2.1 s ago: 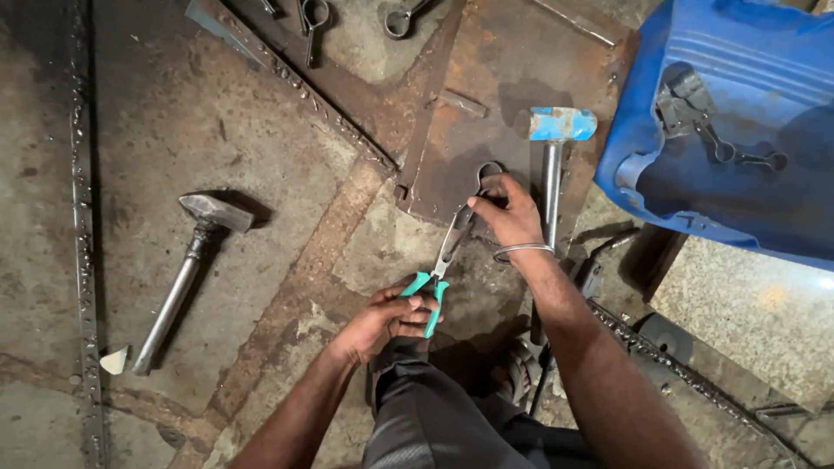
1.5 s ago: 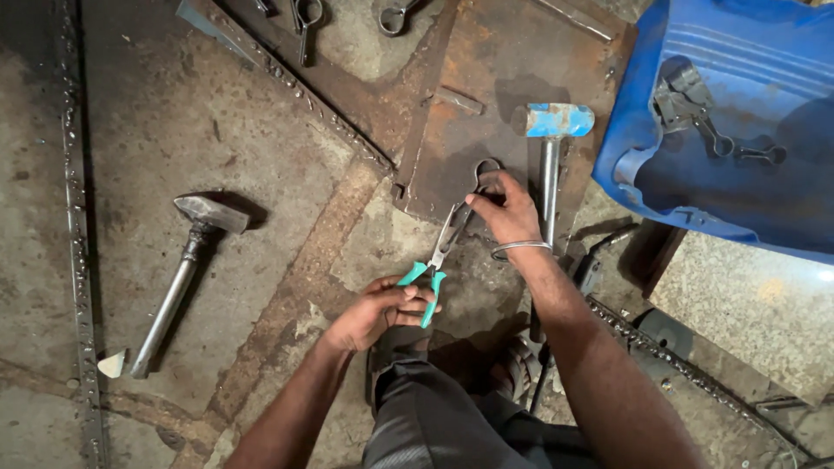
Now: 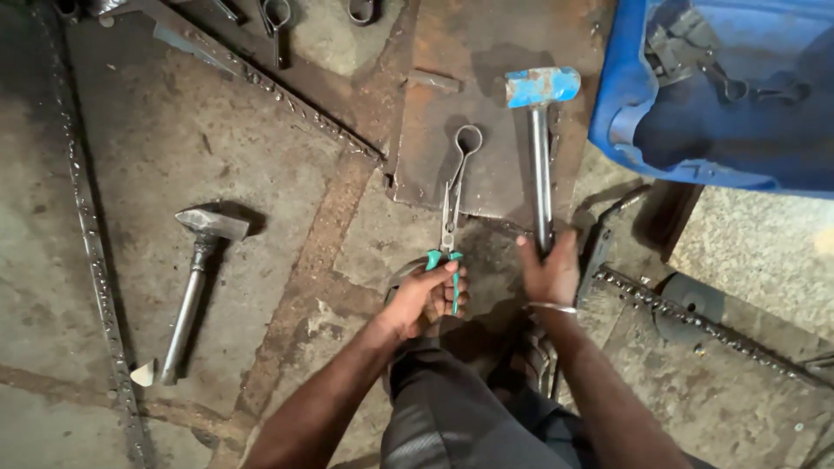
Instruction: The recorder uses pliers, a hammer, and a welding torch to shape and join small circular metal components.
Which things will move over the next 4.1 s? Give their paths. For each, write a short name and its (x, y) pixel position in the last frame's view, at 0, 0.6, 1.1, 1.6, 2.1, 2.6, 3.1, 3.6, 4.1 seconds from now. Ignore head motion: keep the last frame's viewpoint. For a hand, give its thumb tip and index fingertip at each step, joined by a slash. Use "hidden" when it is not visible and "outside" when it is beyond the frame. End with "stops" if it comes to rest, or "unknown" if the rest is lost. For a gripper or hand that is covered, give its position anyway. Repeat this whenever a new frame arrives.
blue-headed hammer: (541, 156) (540, 158) (536, 223) (524, 193) (538, 182) (540, 177) (659, 192) (597, 190) (533, 127)
metal ring clamp with tail: (465, 149) (463, 154) (462, 155) (464, 166) (469, 156) (467, 152) (468, 153) (468, 155) (459, 154)
right hand: (526, 236)/(564, 224) (529, 229)/(560, 215) (531, 276)/(541, 292) (541, 242)/(553, 245) (553, 233)/(560, 241) (541, 231)/(545, 243) (602, 242)/(585, 241) (581, 227)/(584, 241) (598, 221)/(624, 217)

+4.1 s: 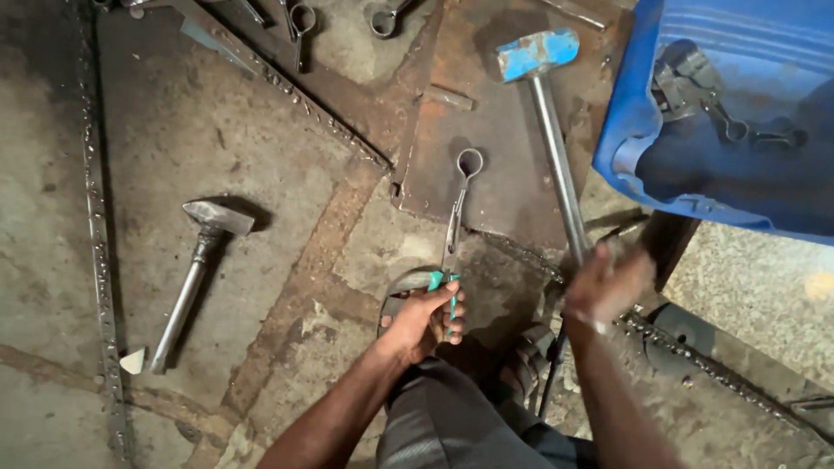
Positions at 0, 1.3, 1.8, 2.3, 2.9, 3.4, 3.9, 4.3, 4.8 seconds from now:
green-handled long-nose pliers: (448, 266) (433, 289) (433, 292) (434, 293) (432, 294) (433, 293) (433, 293) (431, 294) (434, 286)
black welding torch: hidden (532, 284) (504, 275) (498, 269) (492, 267) (489, 264) (483, 263) (577, 267) (623, 286)
metal ring clamp with tail: (468, 171) (458, 198) (460, 201) (460, 201) (461, 202) (461, 203) (461, 203) (460, 202) (473, 193)
left hand: (453, 285)/(458, 299) (438, 311)/(439, 323) (437, 312)/(438, 325) (439, 313)/(439, 325) (438, 314)/(438, 327) (438, 314)/(437, 328) (440, 314)/(439, 328) (436, 313)/(439, 326) (440, 307)/(440, 315)
right hand: (596, 246)/(622, 244) (566, 329)/(564, 345) (544, 313)/(545, 346) (543, 312)/(539, 337) (544, 311)/(545, 346) (543, 312)/(541, 342) (542, 310)/(538, 337) (618, 309)/(599, 327) (621, 309)/(613, 332)

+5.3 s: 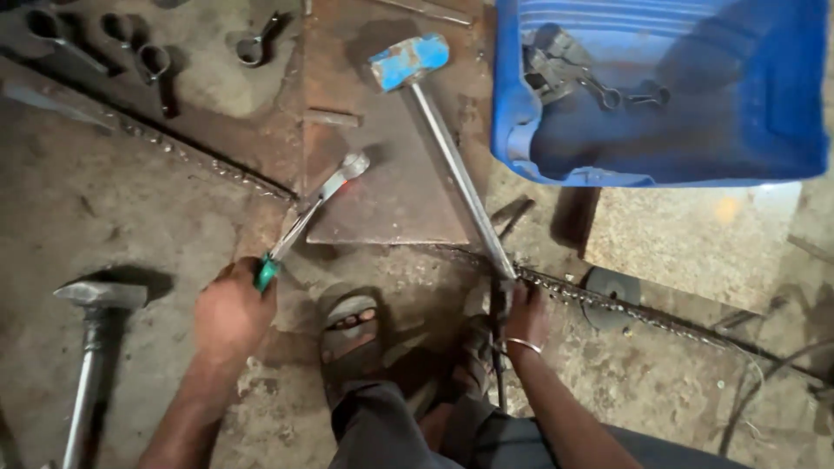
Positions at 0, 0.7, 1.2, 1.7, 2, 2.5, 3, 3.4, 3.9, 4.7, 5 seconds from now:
green-handled long-nose pliers: (279, 251) (278, 251) (294, 255) (323, 265) (308, 262) (324, 271) (323, 249) (334, 252) (346, 251) (348, 252) (352, 257)
black welding torch: (500, 267) (360, 260) (360, 260) (360, 260) (360, 260) (360, 260) (360, 260) (360, 260) (360, 260) (360, 260) (367, 256)
left hand: (278, 275)/(263, 268) (278, 278)/(248, 264) (299, 290)/(263, 266) (307, 282)/(310, 295) (293, 275)/(322, 280) (310, 284)/(334, 289) (307, 263)/(332, 268) (320, 268)/(343, 271) (334, 268)/(353, 269) (353, 273)/(368, 271) (357, 274)/(371, 278)
right hand: (519, 286)/(524, 285) (459, 223)/(484, 194) (476, 215)/(495, 199) (527, 287)/(525, 297) (515, 282)/(507, 295) (513, 281)/(509, 290) (513, 279)/(510, 291) (512, 280)/(512, 289) (514, 280)/(511, 288) (510, 268)/(517, 273) (485, 263)/(519, 259)

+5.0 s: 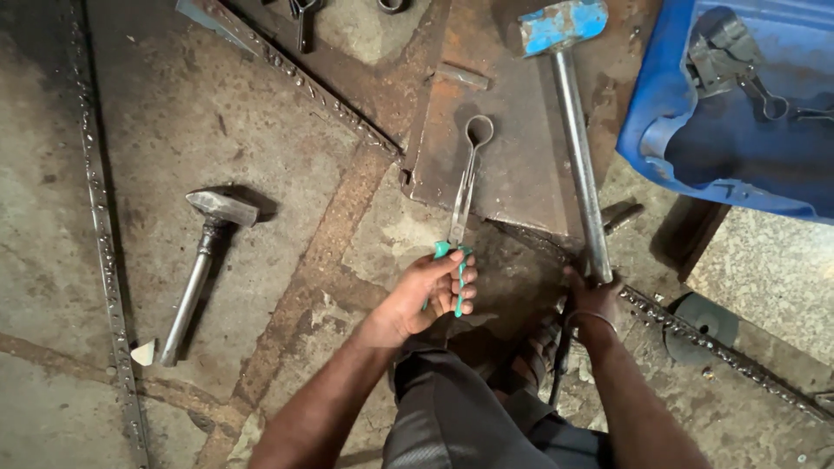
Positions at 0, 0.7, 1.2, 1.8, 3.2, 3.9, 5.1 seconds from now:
green-handled long-nose pliers: (456, 236) (436, 262) (425, 267) (425, 268) (426, 267) (425, 267) outside
black welding torch: (581, 264) (413, 250) (372, 237) (325, 232) (283, 227) (333, 239) (579, 233)
metal ring clamp with tail: (477, 139) (458, 171) (446, 176) (442, 175) (438, 174) (433, 175) outside
left hand: (458, 254)/(469, 263) (438, 279)/(443, 289) (427, 284)/(432, 293) (432, 285)/(434, 294) (431, 284)/(433, 295) (430, 284)/(435, 293) (282, 28)/(284, 37)
right hand: (569, 273)/(606, 278) (589, 313)/(581, 326) (547, 295)/(552, 326) (544, 290)/(541, 317) (543, 288)/(545, 321) (545, 289)/(545, 317) (568, 267)/(565, 263)

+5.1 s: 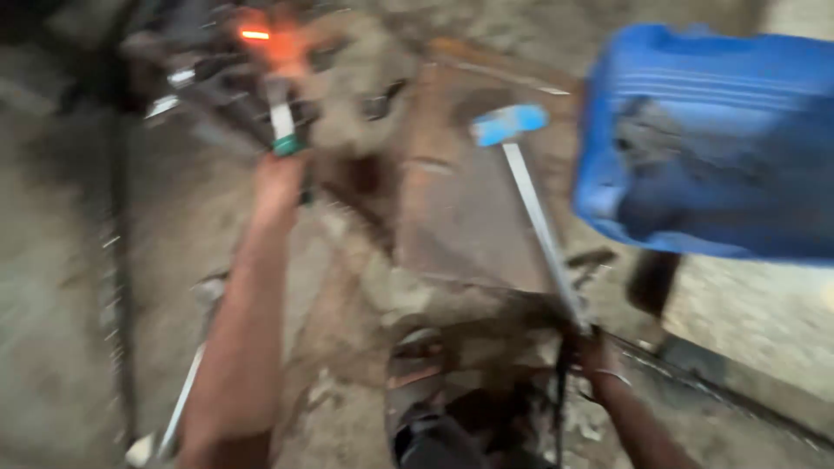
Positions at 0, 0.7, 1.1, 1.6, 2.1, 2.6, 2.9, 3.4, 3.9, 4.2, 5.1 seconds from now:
green-handled long-nose pliers: (283, 128) (292, 134) (279, 109) (267, 109) (262, 105) (272, 106) (269, 101) (267, 90) (412, 286) (476, 325) (444, 342)
black welding torch: (572, 297) (574, 322) stops
metal ring clamp with tail: (265, 36) (227, 44) (227, 44) (227, 44) (227, 44) (227, 44) (227, 44) (225, 27) (405, 189) (451, 239) (447, 249)
left hand: (307, 159)/(308, 165) (307, 157)/(321, 159) (299, 115)/(307, 112) (289, 128)/(294, 117) (284, 128)/(292, 119) (291, 129)/(300, 119) (290, 126)/(300, 117) (291, 112)/(296, 106) (420, 307)/(428, 310) (487, 348)/(501, 340) (444, 369)/(450, 359)
right hand: (580, 339)/(577, 335) (585, 332)/(603, 328) (597, 330)/(614, 323) (597, 324)/(608, 311) (581, 338)/(586, 320) (582, 343)/(588, 322) (582, 343)/(589, 326) (584, 343)/(594, 332) (570, 346)/(592, 345) (567, 357)/(584, 352) (570, 367)/(588, 355)

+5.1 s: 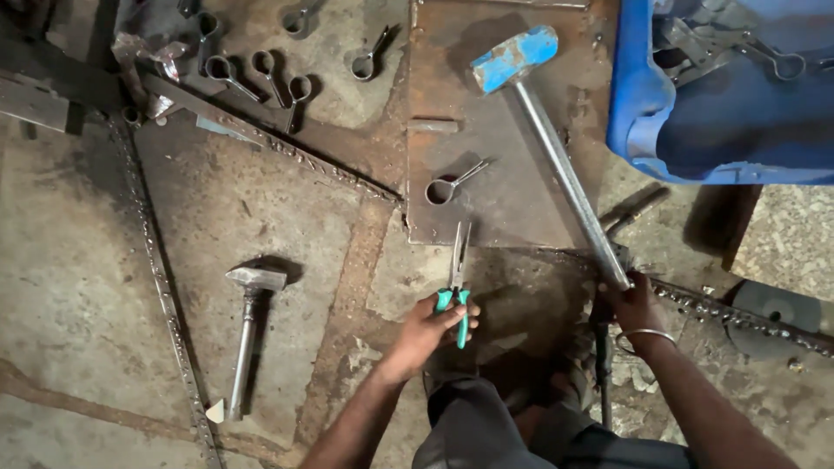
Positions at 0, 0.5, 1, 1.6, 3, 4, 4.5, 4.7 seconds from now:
green-handled long-nose pliers: (456, 281) (382, 293) (365, 293) (365, 293) (365, 293) (380, 286) hidden hidden
blue-headed hammer: (558, 152) (558, 152) (524, 124) (526, 211) (544, 225) (571, 184) (566, 117) (566, 117)
metal ring clamp with tail: (450, 185) (450, 185) (443, 173) (435, 167) (418, 159) hidden hidden hidden
left hand: (460, 308)/(466, 296) (397, 289)/(374, 255) (436, 194)/(426, 185) (420, 183)/(412, 159) (413, 191)/(383, 161) (367, 316)/(355, 296) unknown
right hand: (601, 287)/(621, 273) (638, 236)/(650, 237) (534, 173)/(563, 153) (547, 273)/(544, 291) (541, 266)/(551, 267) (561, 237)/(577, 255) (701, 58)/(728, 46) (684, 16)/outside

